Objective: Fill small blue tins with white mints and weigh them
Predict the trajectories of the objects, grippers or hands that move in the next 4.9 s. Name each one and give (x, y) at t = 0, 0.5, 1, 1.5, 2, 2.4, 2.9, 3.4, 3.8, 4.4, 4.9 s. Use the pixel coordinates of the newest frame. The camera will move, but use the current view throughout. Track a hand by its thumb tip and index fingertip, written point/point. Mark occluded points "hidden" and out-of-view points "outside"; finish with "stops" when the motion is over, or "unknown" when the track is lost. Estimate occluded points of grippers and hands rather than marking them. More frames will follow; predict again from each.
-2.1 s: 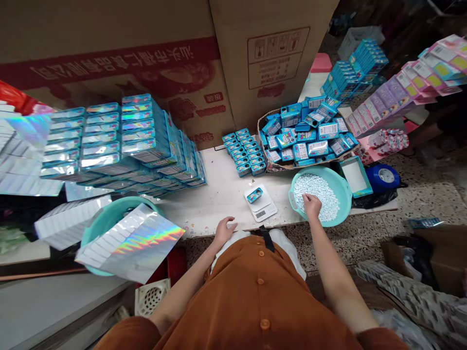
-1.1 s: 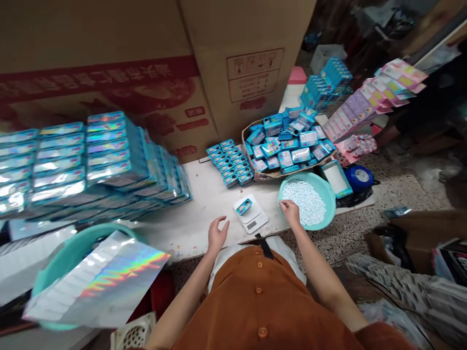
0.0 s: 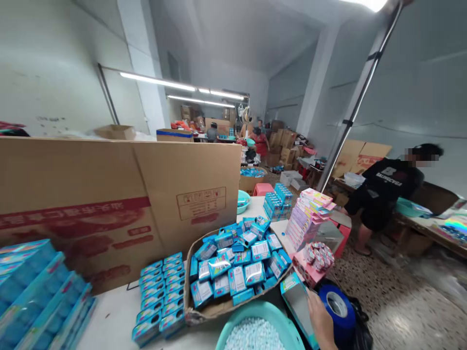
small blue tin: (147, 331) (147, 331) (147, 331) (147, 331) (147, 331) (147, 331) (147, 331) (147, 331) (147, 331) (147, 331) (134, 349)
open teal cardboard display box: hidden hidden (307, 277) outside outside outside outside outside outside outside outside

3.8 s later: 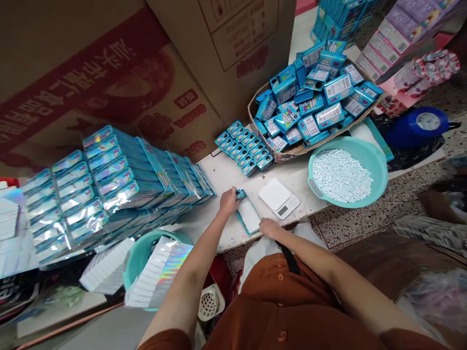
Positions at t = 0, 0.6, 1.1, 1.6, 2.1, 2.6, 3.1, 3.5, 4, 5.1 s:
small blue tin: (249, 168) (248, 170) (249, 177) (275, 191) stops
left hand: (238, 201)/(238, 193) (253, 175)/(248, 173) (252, 183)/(245, 174) (277, 197)/(275, 189) (274, 218)/(263, 204) (267, 230)/(261, 221) (268, 228)/(265, 222) (270, 231)/(267, 226) (275, 235)/(271, 231) (274, 240)/(271, 236)
right hand: (261, 229)/(261, 228) (301, 220)/(297, 215) (313, 222)/(307, 219) (321, 217)/(315, 215) (328, 227)/(321, 224) (320, 227)/(314, 225) (332, 214)/(325, 211) (325, 187)/(323, 183) (324, 187)/(323, 185) (327, 190)/(326, 186)

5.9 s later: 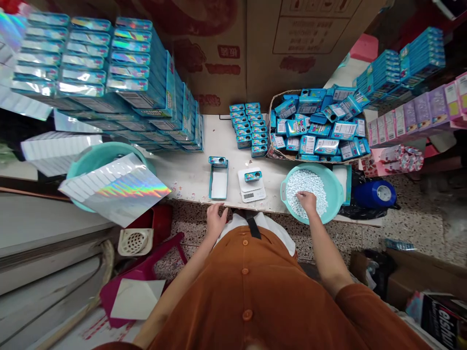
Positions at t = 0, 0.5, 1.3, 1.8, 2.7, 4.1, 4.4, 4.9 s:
left hand: (226, 209)/(225, 205) (225, 209)/(224, 205) (217, 212)/(217, 209) (216, 211)/(216, 207) (216, 209)/(215, 206) (244, 180)/(243, 174) (241, 184)/(240, 179) (247, 183)/(247, 179)
right hand: (296, 194)/(296, 195) (279, 176)/(279, 176) (258, 174)/(256, 174) (258, 175)/(255, 174) (259, 174)/(260, 173) (290, 194)/(290, 194) (288, 191)/(288, 192) (287, 192)/(287, 193)

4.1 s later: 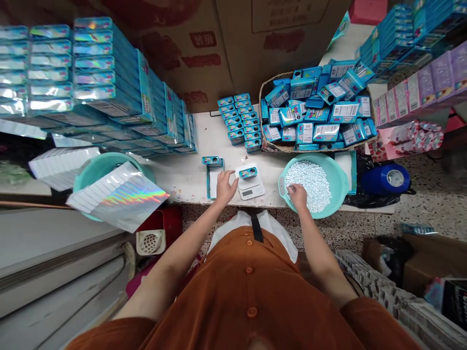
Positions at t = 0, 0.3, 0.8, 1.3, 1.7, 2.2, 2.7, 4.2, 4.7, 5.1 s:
left hand: (238, 178)/(236, 173) (235, 183)/(234, 178) (241, 182)/(241, 177) (238, 182)/(238, 177) (242, 178)/(242, 173) (242, 175)/(241, 168) (243, 173)/(242, 166) (231, 180)/(231, 174) (226, 186)/(226, 182) (226, 185)/(225, 180)
right hand: (289, 188)/(289, 188) (287, 185)/(287, 185) (286, 186)/(287, 187) (289, 181)/(288, 181) (255, 172)/(254, 169) (288, 191)/(289, 188) (291, 199)/(291, 196) (273, 177)/(273, 176) (253, 172)/(254, 169) (281, 178)/(280, 176)

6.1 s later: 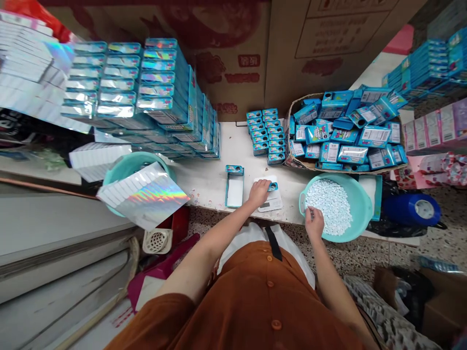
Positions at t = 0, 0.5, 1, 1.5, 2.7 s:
small blue tin: (269, 187) (233, 182) (237, 176) stops
small blue tin: (260, 149) (260, 149) (260, 149) (260, 149) (269, 186)
left hand: (268, 191)/(272, 185) (228, 186)/(233, 179) (233, 179)/(237, 171) (253, 161)/(250, 146) (266, 192)/(266, 183)
right hand: (309, 211)/(307, 208) (250, 210)/(248, 205) (239, 213)/(241, 208) (262, 209)/(265, 201) (323, 225)/(323, 217)

